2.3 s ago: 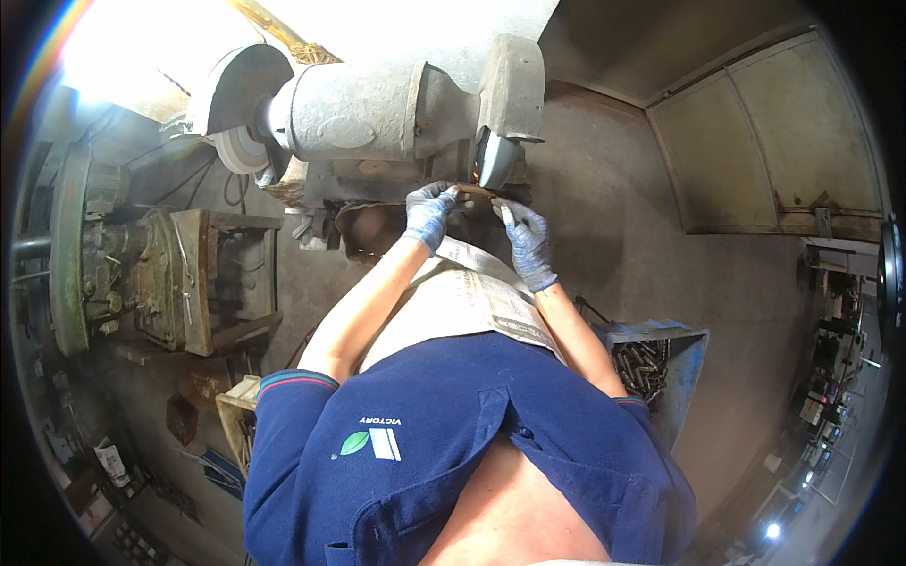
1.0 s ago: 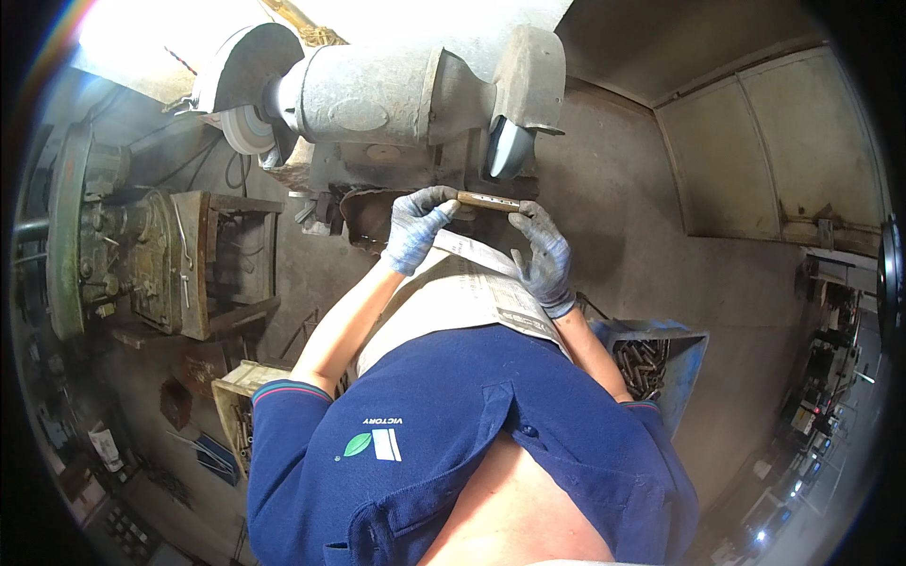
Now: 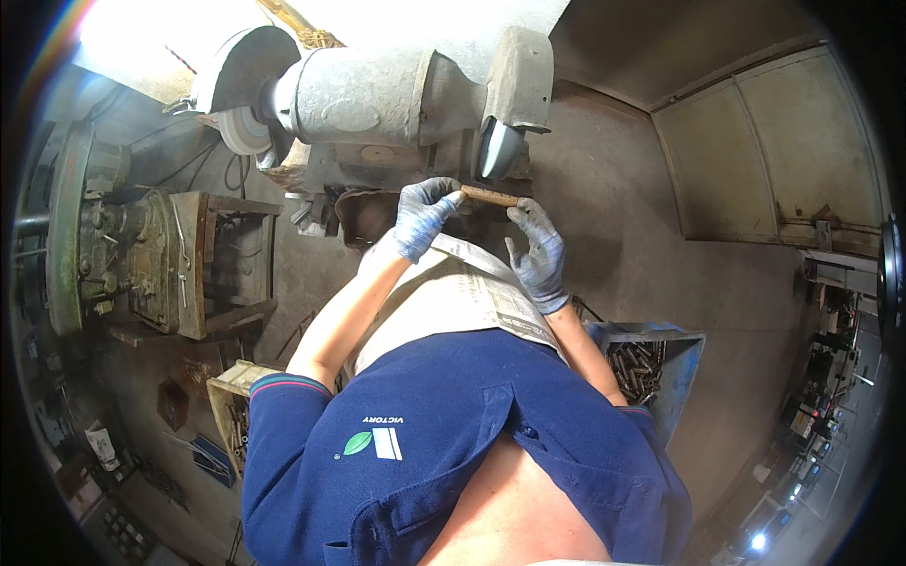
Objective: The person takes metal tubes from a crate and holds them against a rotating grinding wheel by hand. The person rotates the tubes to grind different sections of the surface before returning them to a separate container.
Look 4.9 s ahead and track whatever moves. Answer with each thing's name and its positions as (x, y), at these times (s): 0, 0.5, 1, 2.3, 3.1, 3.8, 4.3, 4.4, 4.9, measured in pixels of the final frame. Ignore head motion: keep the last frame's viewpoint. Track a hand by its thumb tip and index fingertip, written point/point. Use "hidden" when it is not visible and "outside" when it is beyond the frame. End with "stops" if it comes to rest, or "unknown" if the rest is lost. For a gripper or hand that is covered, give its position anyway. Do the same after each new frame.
perforated metal tube: (488, 195) (506, 189) (474, 181) (488, 207) (624, 335) hidden hidden hidden hidden
left hand: (461, 193)/(465, 189) (484, 186)/(486, 184) (456, 180)/(459, 180) (456, 208)/(462, 199) (447, 269)/(473, 262) (287, 353)/(289, 337) (283, 389)/(282, 387) (293, 379)/(290, 378) (296, 364)/(294, 363)
right hand: (510, 233)/(512, 211) (532, 210)/(525, 202) (499, 202)/(497, 195) (499, 255)/(509, 226) (621, 363)/(632, 348) (526, 296)/(525, 284) (450, 295)/(443, 279) (450, 302)/(444, 288) (465, 309)/(460, 295)

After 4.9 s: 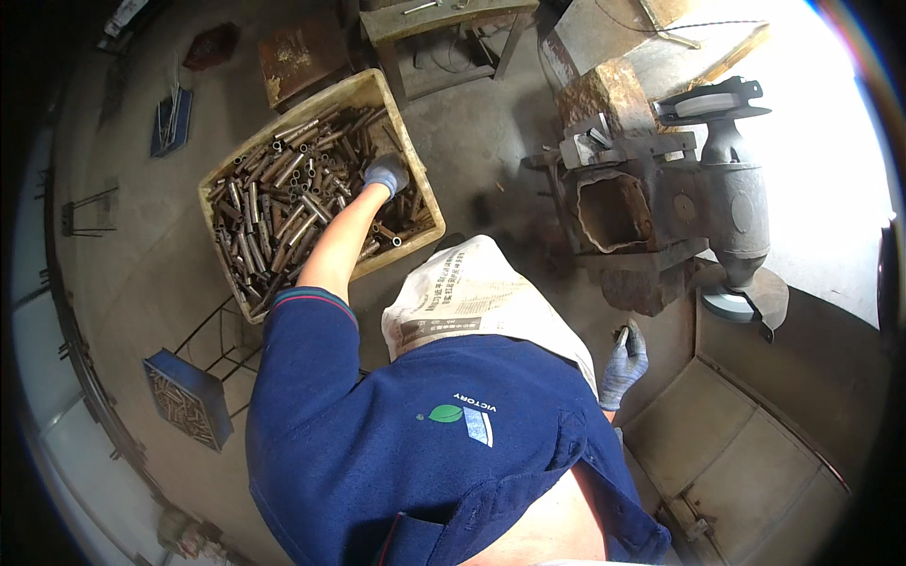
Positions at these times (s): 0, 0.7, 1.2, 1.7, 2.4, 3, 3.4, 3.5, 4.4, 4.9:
perforated metal tube: hidden (567, 224) (656, 314) (652, 316) (683, 312) (689, 313) (694, 307) (693, 306) (685, 282) (685, 294)
left hand: (405, 169)/(400, 165) (553, 202)/(553, 199) (638, 315)/(650, 294) (647, 318)/(648, 309) (676, 290)/(676, 286) (688, 295)/(687, 294) (691, 290)/(690, 292) (691, 292)/(690, 294) (682, 270)/(680, 271) (685, 278)/(681, 279)
right hand: (623, 332)/(630, 322) (639, 305)/(631, 280) (652, 331)/(645, 313) (651, 351)/(668, 344) (676, 337)/(682, 330) (680, 333)/(686, 329) (687, 331)/(690, 325) (686, 331)/(688, 325) (682, 310)/(682, 303) (681, 316)/(677, 309)

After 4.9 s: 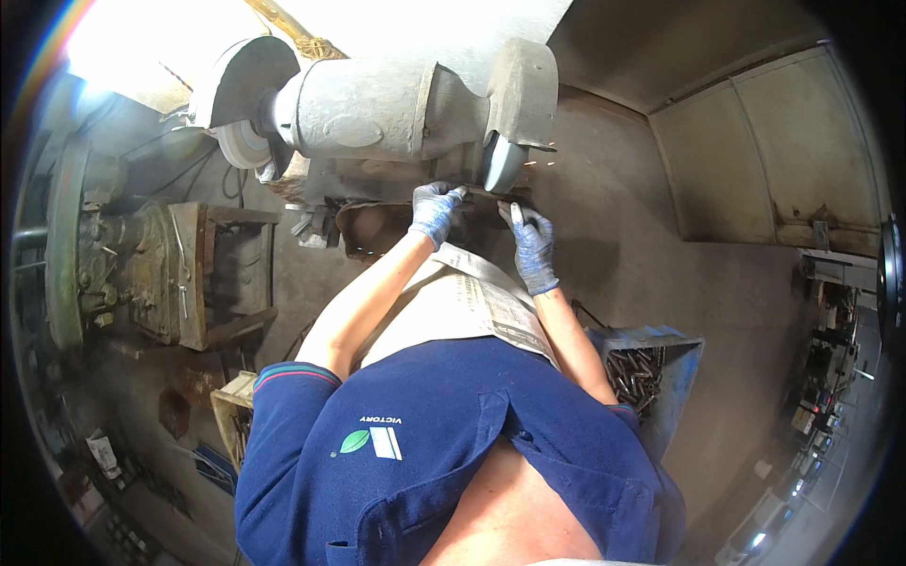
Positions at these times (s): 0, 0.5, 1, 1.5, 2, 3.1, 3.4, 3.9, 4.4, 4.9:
perforated metal tube: (487, 194) (468, 196) (482, 222) (490, 200) (486, 193) (485, 206) (495, 201) (475, 191) (500, 197) (461, 189)
left hand: (465, 189)/(467, 193) (444, 195)/(446, 193) (448, 230)/(452, 216) (468, 199)/(471, 199) (465, 188)/(469, 190) (459, 205)/(461, 203) (471, 200)/(475, 199) (454, 187)/(458, 190) (478, 189)/(481, 194) (440, 189)/(444, 189)
right hand: (512, 210)/(503, 210) (497, 224)/(490, 211) (501, 270)/(507, 237) (519, 227)/(513, 214) (509, 211)/(506, 205) (507, 242)/(508, 224) (520, 226)/(517, 214) (497, 214)/(496, 207) (524, 216)/(518, 210) (491, 216)/(484, 206)

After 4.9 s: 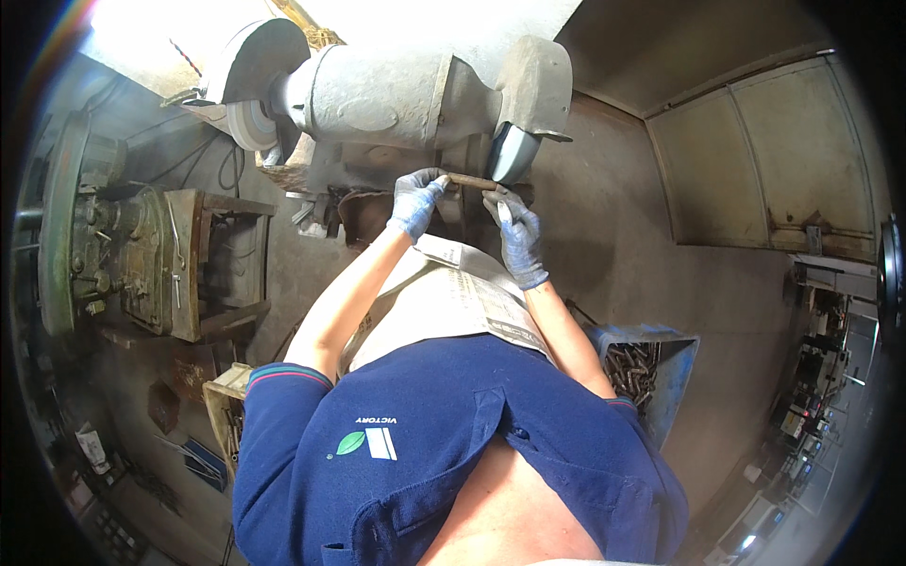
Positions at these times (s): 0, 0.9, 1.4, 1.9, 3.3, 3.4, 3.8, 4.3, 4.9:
perforated metal tube: hidden hidden hidden hidden (419, 313) (436, 307) (473, 254) (497, 215) (508, 193)
left hand: (449, 180)/(453, 180) (438, 305)/(442, 300) (321, 371)/(321, 364) (290, 386)/(288, 383) (387, 306)/(394, 305) (404, 295)/(410, 292) (445, 250)/(449, 245) (469, 207)/(473, 208) (488, 189)/(491, 188)
right hand: (499, 208)/(492, 199) (623, 390)/(630, 386) (498, 292)/(494, 282) (453, 300)/(449, 290) (457, 361)/(448, 338) (465, 348)/(461, 323) (489, 291)/(498, 266) (504, 256)/(515, 231) (525, 223)/(528, 209)

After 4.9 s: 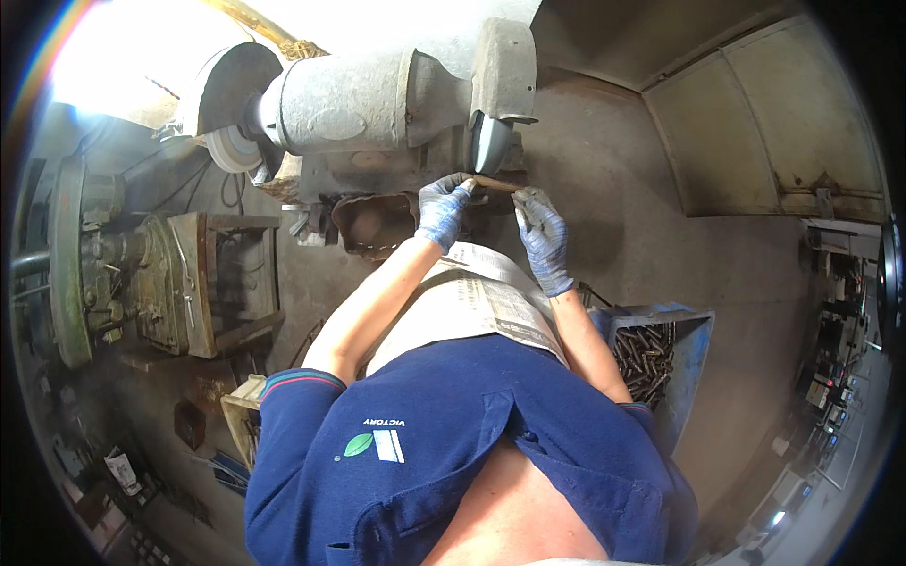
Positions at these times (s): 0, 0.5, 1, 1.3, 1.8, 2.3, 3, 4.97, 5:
perforated metal tube: (494, 183) (470, 177) (495, 180) (472, 176) (457, 187) (472, 209) (482, 192) (479, 220) (482, 226)
left hand: (473, 181)/(477, 179) (451, 176)/(454, 175) (475, 176)/(477, 177) (451, 172)/(456, 172) (433, 188)/(437, 185) (436, 207)/(443, 203) (456, 192)/(459, 189) (449, 221)/(450, 205) (451, 225)/(454, 209)
right hand: (514, 211)/(516, 196) (491, 202)/(493, 189) (516, 197)/(515, 194) (494, 195)/(493, 190) (485, 219)/(481, 198) (486, 272)/(499, 228) (509, 227)/(505, 207) (490, 270)/(500, 241) (490, 278)/(502, 247)

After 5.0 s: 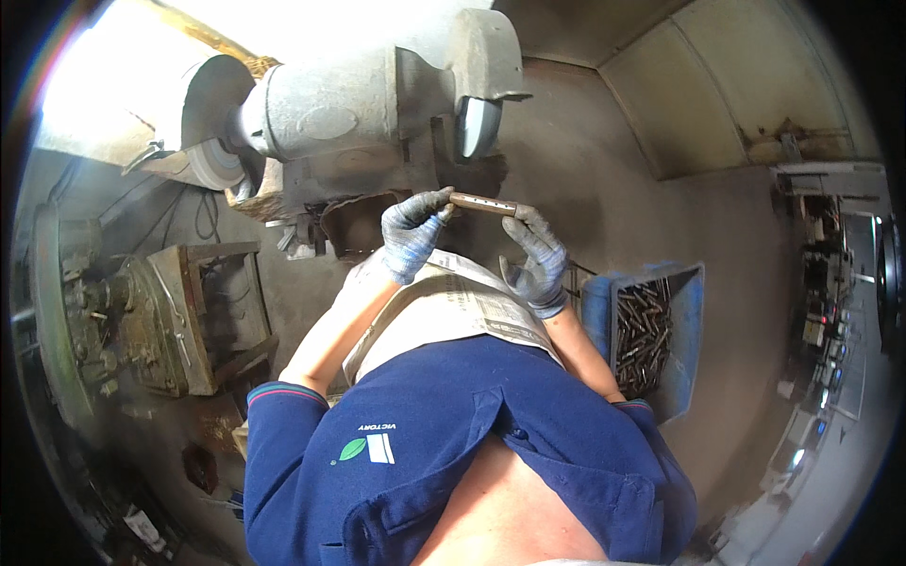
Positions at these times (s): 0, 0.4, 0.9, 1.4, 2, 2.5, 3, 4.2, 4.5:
perforated metal tube: (483, 204) (577, 257) hidden hidden hidden hidden hidden hidden hidden
perforated metal tube: hidden hidden hidden hidden hidden (305, 448) (408, 346) (474, 197) (477, 178)
left hand: (451, 209)/(451, 192) (475, 245)/(475, 231) (440, 336)/(439, 329) (302, 434)/(296, 426) (342, 418)/(339, 417) (308, 452)/(306, 449) (392, 365)/(392, 346) (448, 200)/(451, 194) (451, 180)/(453, 180)
right hand: (499, 252)/(506, 220) (575, 310)/(593, 275) (602, 296)/(603, 283) (484, 285)/(474, 276) (467, 300)/(457, 292) (467, 308)/(457, 302) (448, 358)/(434, 339) (499, 228)/(498, 210) (497, 209)/(498, 192)

